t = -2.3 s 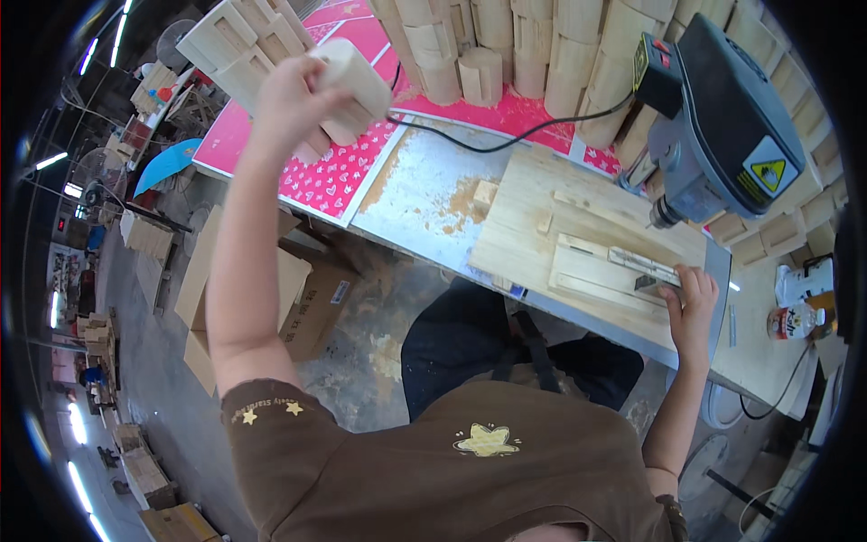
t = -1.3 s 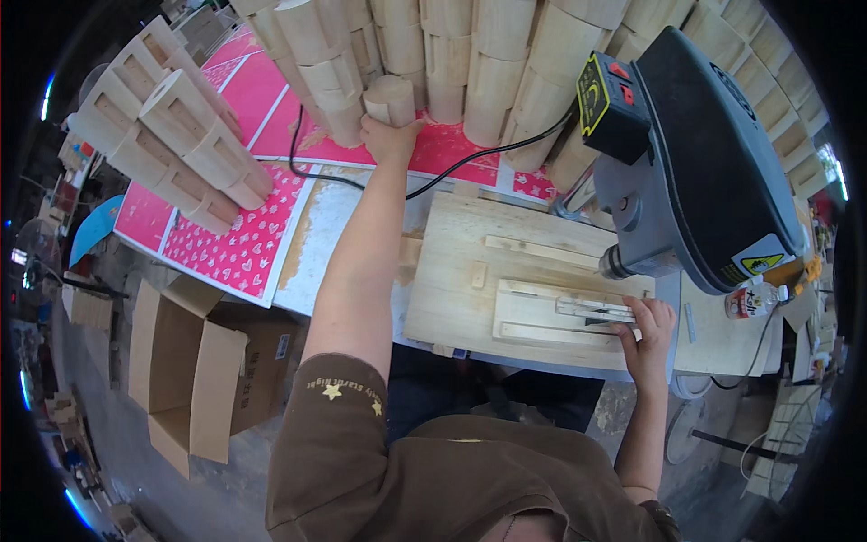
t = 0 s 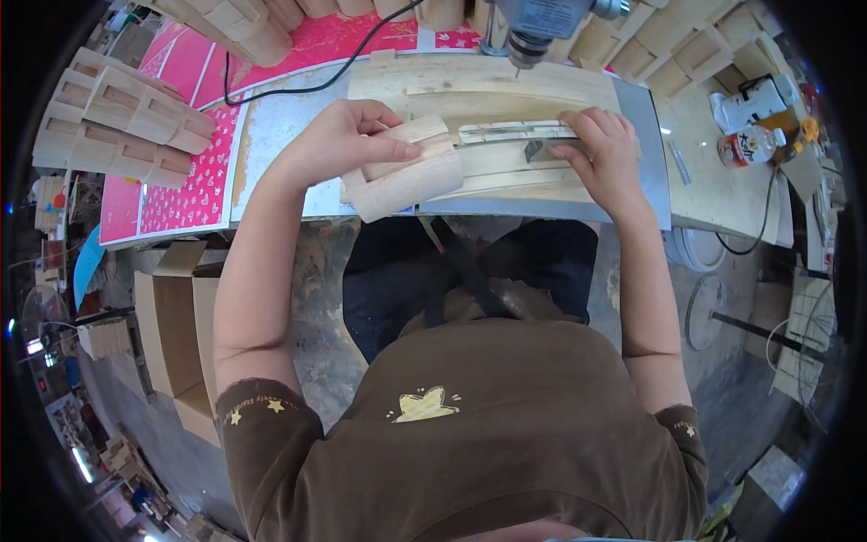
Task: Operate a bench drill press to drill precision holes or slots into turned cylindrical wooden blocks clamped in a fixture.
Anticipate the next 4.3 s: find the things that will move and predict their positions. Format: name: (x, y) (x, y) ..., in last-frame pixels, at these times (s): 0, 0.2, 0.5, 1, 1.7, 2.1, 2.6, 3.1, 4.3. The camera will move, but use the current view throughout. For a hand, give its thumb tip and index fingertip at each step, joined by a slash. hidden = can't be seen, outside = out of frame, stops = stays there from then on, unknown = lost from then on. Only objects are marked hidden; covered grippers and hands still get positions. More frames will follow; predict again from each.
slotted cylindrical wooden block: (404, 168) (413, 163) (460, 158) (498, 111) (487, 108) (488, 110) (484, 111) (515, 117) (516, 119)
wooden jig with metal guide rail: (522, 152) (525, 155) (520, 159) (531, 114) (527, 115) (529, 115) (525, 116) (554, 121) (556, 123)
drill press feed lever with red knob: hidden hidden hidden hidden hidden (658, 34) (619, 53) hidden outside
left hand: (412, 152)/(398, 131) (424, 144)/(412, 126) (459, 128)/(445, 108) (481, 172)/(448, 115) (457, 153)/(440, 113) (453, 151)/(438, 115) (452, 153)/(436, 115) (486, 153)/(472, 114) (492, 146)/(476, 114)
right hand: (560, 146)/(563, 118) (560, 148)/(565, 119) (554, 153)/(556, 125) (561, 122)/(565, 87) unknown

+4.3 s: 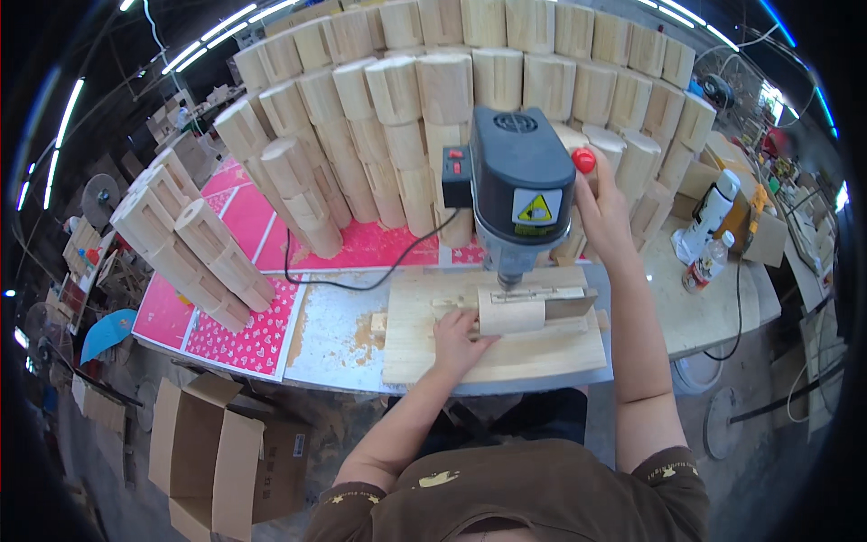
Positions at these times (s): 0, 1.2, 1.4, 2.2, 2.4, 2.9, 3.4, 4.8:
slotted cylindrical wooden block: (512, 310) (491, 326) (496, 317) (484, 307) (483, 307) (485, 307) (494, 305) (513, 305)
wooden jig with metal guide rail: (539, 312) (520, 329) (522, 319) (514, 309) (514, 309) (516, 310) (525, 307) (542, 307)
drill press feed lever with red knob: (580, 171) hidden hidden hidden hidden (571, 255) hidden hidden
left hand: (493, 336)/(480, 313) (469, 330)/(458, 329) (481, 354)/(459, 319) (463, 344)/(454, 315) (464, 345)/(455, 315) (465, 343)/(456, 314) (475, 341)/(464, 311) (493, 334)/(485, 311)
right hand: (570, 179)/(575, 165) (547, 323)/(549, 306) (549, 314)/(550, 289) unknown

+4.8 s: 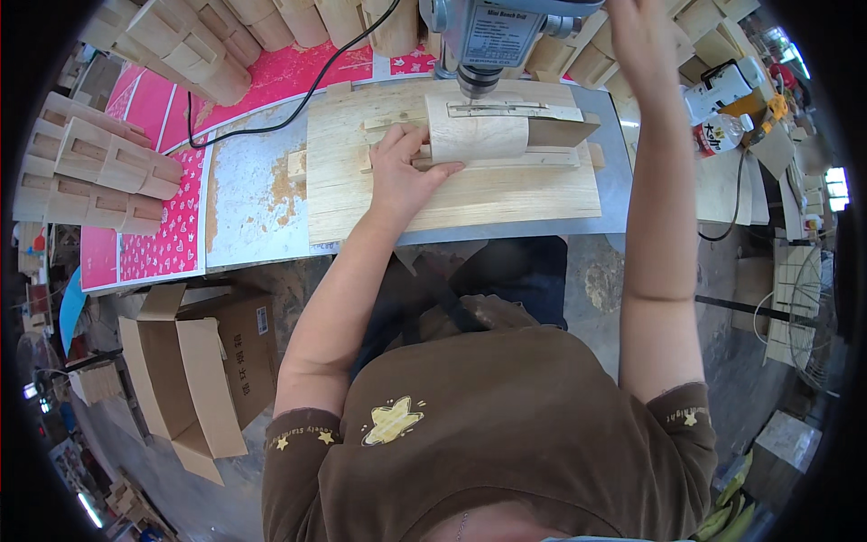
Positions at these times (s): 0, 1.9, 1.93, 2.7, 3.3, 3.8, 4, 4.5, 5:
slotted cylindrical wooden block: (477, 127) (462, 150) (463, 143) (441, 128) (441, 130) (465, 127) (478, 125) stops
wooden jig with metal guide rail: (518, 133) (502, 153) (501, 148) (482, 132) (483, 135) (507, 132) (517, 130) stops
left hand: (450, 165)/(437, 135) (425, 179)/(405, 156) (431, 186)/(406, 151) (412, 180)/(395, 141) (413, 177)/(398, 146) (431, 175)/(418, 136) (445, 175)/(431, 131) (445, 174)/(433, 130) (448, 167)/(432, 127)
right hand: outside (532, 155)/(539, 129) (533, 149)/(540, 122) unknown

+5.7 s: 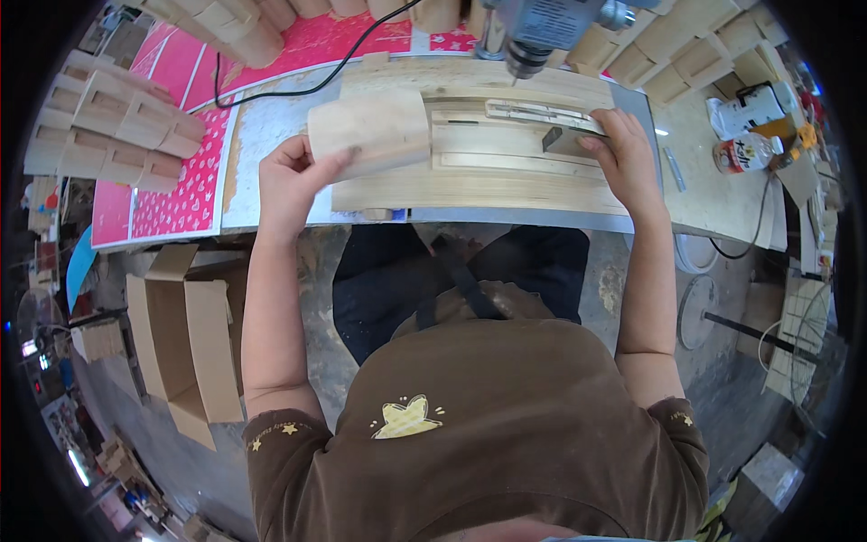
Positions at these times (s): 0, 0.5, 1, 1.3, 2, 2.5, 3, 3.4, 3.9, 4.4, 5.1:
slotted cylindrical wooden block: (370, 133) (408, 154) (125, 94) hidden (69, 88) stops
slotted cylindrical wooden block: hidden hidden outside outside outside outside (355, 116) (418, 171) (441, 162) (503, 120) (483, 107)
wooden jig with metal guide rail: (535, 135) (511, 152) (510, 182) (512, 179) (513, 173) (494, 229) (533, 209) (532, 173) (535, 169) (538, 130) (524, 115)
left hand: (354, 150)/(344, 144) (374, 132)/(369, 158) (120, 99)/(90, 106) unknown
right hand: (583, 139)/(591, 117) (562, 150)/(568, 125) (576, 181)/(580, 157) (574, 184)/(580, 157) (574, 181)/(581, 156) (552, 222)/(566, 194) (585, 203)/(598, 181) (574, 168)/(585, 146) (579, 168)/(587, 144) (572, 136)/(582, 110) unknown

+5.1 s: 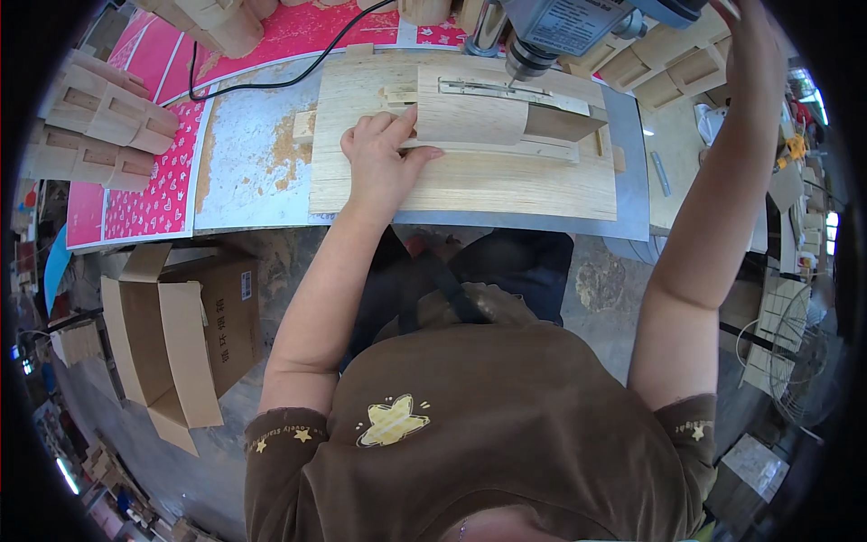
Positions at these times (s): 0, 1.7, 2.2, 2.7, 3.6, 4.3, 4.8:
slotted cylindrical wooden block: (471, 106) (506, 112) (504, 113) (508, 111) (391, 167) (489, 111) (471, 105)
wooden jig with metal guide rail: (515, 117) (547, 122) (546, 122) (550, 121) (508, 168) (530, 124) (517, 116)
drill press feed lever with red knob: hidden (667, 49) (625, 72) hidden hidden hidden hidden
left hand: (434, 156)/(417, 113) (467, 154)/(453, 112) (468, 156)/(452, 113) (474, 143)/(461, 106) (351, 141)/(346, 173) (460, 180)/(430, 118) (432, 156)/(417, 114)

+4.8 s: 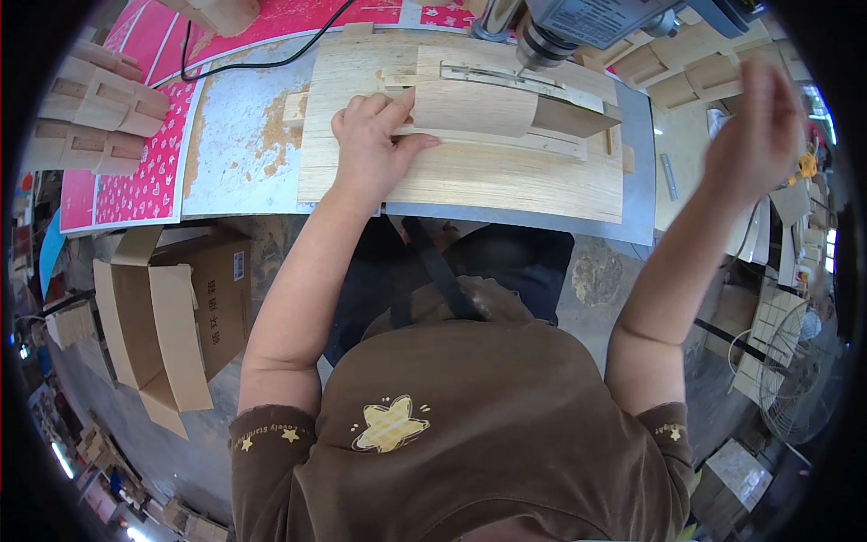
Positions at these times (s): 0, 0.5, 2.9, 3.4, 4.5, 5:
slotted cylindrical wooden block: (475, 92) (474, 94) (515, 100) (347, 122) (476, 93) (473, 94)
wooden jig with metal guide rail: (524, 107) (522, 110) (559, 117) (525, 138) (523, 107) (520, 110)
left hand: (431, 145)/(417, 100) (428, 146)/(414, 99) (472, 135)/(468, 95) (323, 150)/(308, 143) (434, 144)/(420, 98) (430, 147)/(418, 96)
right hand: (704, 75)/(722, 62) (758, 73)/(745, 51) (703, 7)/outside (582, 140)/(593, 118) (546, 117)/(560, 76) unknown

